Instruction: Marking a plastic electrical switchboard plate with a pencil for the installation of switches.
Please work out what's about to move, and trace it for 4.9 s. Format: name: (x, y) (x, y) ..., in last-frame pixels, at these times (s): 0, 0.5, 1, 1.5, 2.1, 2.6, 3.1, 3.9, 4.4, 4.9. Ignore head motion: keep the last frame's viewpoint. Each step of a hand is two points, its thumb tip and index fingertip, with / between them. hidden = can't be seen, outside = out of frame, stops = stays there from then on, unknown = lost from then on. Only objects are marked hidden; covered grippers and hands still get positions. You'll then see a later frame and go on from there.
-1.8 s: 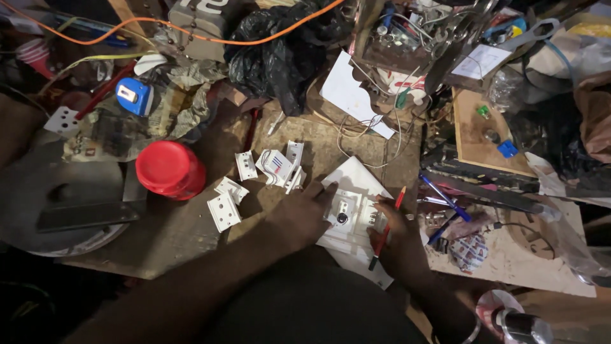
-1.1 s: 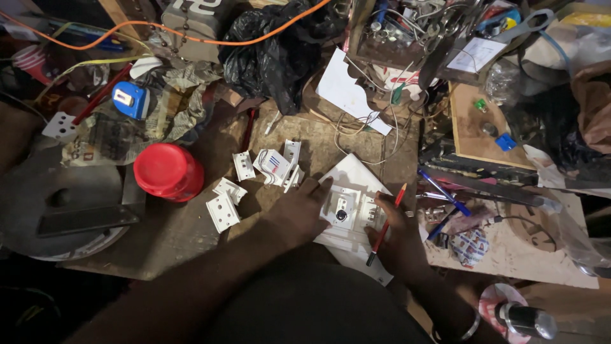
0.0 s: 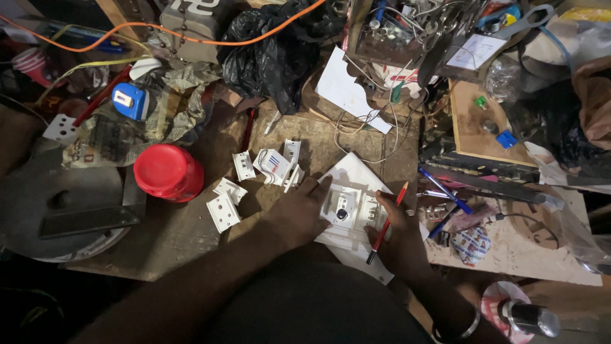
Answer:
red pencil: (387, 224) (386, 223) (387, 222) (387, 222) (387, 222) (387, 223) (387, 223) (388, 223) (425, 239) (374, 250)
left hand: (330, 228)/(325, 174) (330, 228)/(325, 177) (330, 229)/(326, 175) (331, 229)/(326, 174) (329, 229)/(326, 174) (331, 229)/(328, 178) (331, 229)/(328, 178) (311, 248)/(313, 195) (307, 252)/(309, 209) (305, 250)/(309, 214)
right hand: (365, 230)/(379, 198) (364, 230)/(378, 196) (365, 230)/(378, 194) (366, 231)/(379, 196) (365, 231)/(380, 195) (364, 231)/(379, 194) (365, 231)/(379, 195) (366, 233)/(380, 195) (411, 233)/(411, 208) (359, 248)/(355, 243)

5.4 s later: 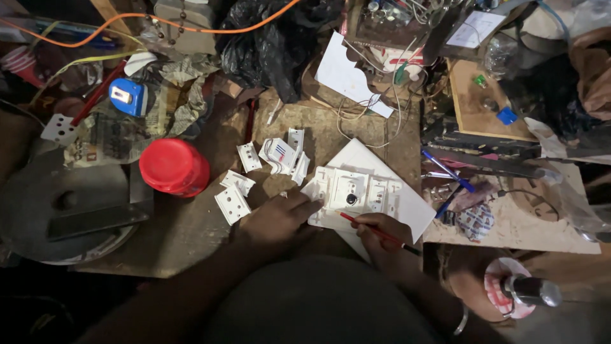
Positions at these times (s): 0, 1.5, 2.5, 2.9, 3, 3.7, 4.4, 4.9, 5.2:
red pencil: (380, 234) (376, 236) (376, 235) (375, 235) (375, 235) (376, 233) (405, 243) (398, 243) (397, 243)
right hand: (360, 227)/(358, 223) (358, 226)/(354, 224) (358, 227)/(354, 225) (357, 227)/(353, 226) (357, 227)/(353, 227) (358, 226)/(354, 223) (387, 234)/(381, 232) (383, 234)/(381, 230) (382, 234)/(381, 231)

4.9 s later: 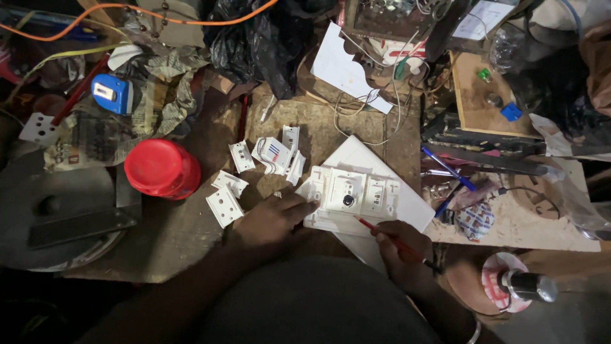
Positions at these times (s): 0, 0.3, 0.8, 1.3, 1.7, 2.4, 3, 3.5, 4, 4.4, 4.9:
red pencil: (397, 244) (396, 244) (399, 247) (397, 245) (396, 244) (415, 247) (406, 245) (405, 246) (406, 247) (406, 247) (425, 249)
right hand: (382, 234)/(380, 230) (381, 235)/(379, 231) (381, 234)/(379, 231) (381, 235)/(377, 231) (379, 235)/(376, 231) (398, 236)/(392, 229) (388, 235)/(387, 230) (386, 235)/(387, 229) (388, 235)/(388, 229) (387, 235)/(388, 230) (404, 235)/(400, 229)

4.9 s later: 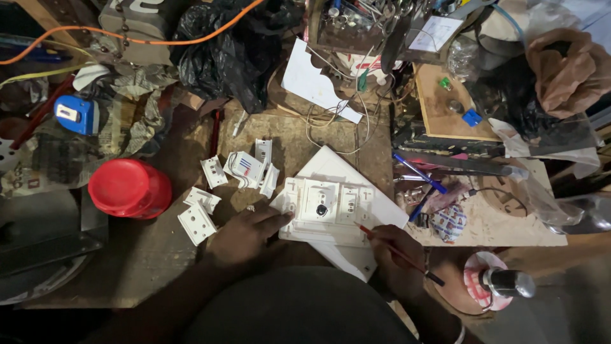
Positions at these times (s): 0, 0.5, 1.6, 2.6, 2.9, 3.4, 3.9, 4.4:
red pencil: (399, 254) (398, 252) (395, 254) (404, 230) (373, 213) (356, 164) (383, 219) (373, 215)
white fan regulator with black knob: (321, 203) (321, 203) (321, 203) (321, 203) (321, 203) (316, 201) (298, 173) (274, 136)
white switch module: (349, 204) (349, 204) (349, 204) (349, 204) (349, 198) (332, 152) (302, 142) (302, 142)
left hand: (284, 243)/(290, 216) (283, 242)/(290, 216) (285, 241)/(289, 214) (288, 241)/(287, 209) (288, 239)/(284, 206) (299, 226)/(303, 194) (317, 203)/(315, 183) (297, 204)/(291, 162)
right hand: (378, 241)/(374, 236) (376, 240)/(374, 235) (371, 240)/(372, 236) (384, 218)/(378, 210) (356, 216)/(358, 195) (343, 161)/(345, 143) (366, 209)/(374, 195) (359, 207)/(375, 194)

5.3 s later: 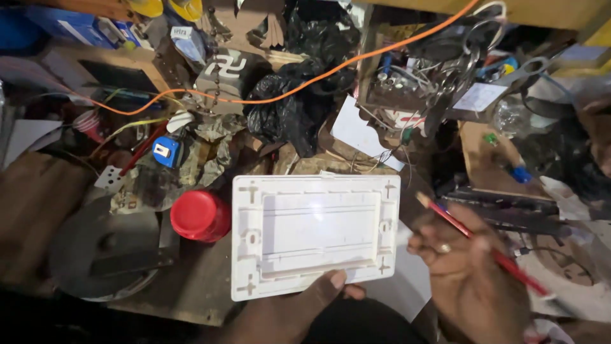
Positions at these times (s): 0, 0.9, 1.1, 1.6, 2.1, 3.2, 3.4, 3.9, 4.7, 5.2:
red pencil: (492, 252) (465, 252) (466, 257) (469, 264) (476, 255) (475, 253) (471, 256) (472, 252) (467, 260) (470, 255)
white plastic switchboard plate: (317, 235) (321, 247) (321, 250) (325, 256) (331, 259) stops
left hand: (342, 274)/(347, 241) (350, 286)/(348, 256) (349, 290)/(348, 261) (352, 295)/(348, 263) (356, 297)/(353, 264) (354, 296)/(349, 259) (354, 295)/(348, 255) (353, 296)/(352, 264) (350, 294)/(345, 257) (354, 294)/(347, 253)
right hand: (474, 243)/(449, 216) (443, 257)/(445, 245) (441, 260)/(441, 252) (442, 268)/(444, 256) (448, 258)/(447, 248) (447, 256)/(443, 254) (444, 257)/(441, 251) (449, 249)/(444, 239) (440, 259)/(443, 257) (442, 254)/(445, 250)

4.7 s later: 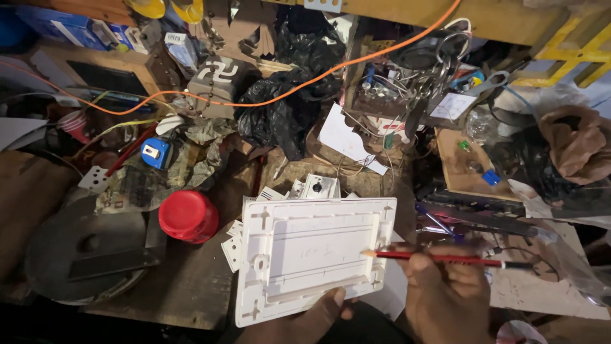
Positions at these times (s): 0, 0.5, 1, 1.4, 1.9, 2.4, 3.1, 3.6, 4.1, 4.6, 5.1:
red pencil: (449, 259) (451, 253) (451, 249) (449, 251) (441, 264) (438, 267) (433, 263) (429, 266) stops
right hand: (424, 258)/(426, 257) (425, 253)/(428, 249) (430, 247)/(431, 243) (425, 250)/(429, 247) (416, 267)/(418, 266) (421, 270)/(423, 260) (424, 272)/(427, 256) (424, 273)/(426, 262) (422, 273)/(428, 260) (422, 272)/(430, 257) (424, 271)/(434, 257)

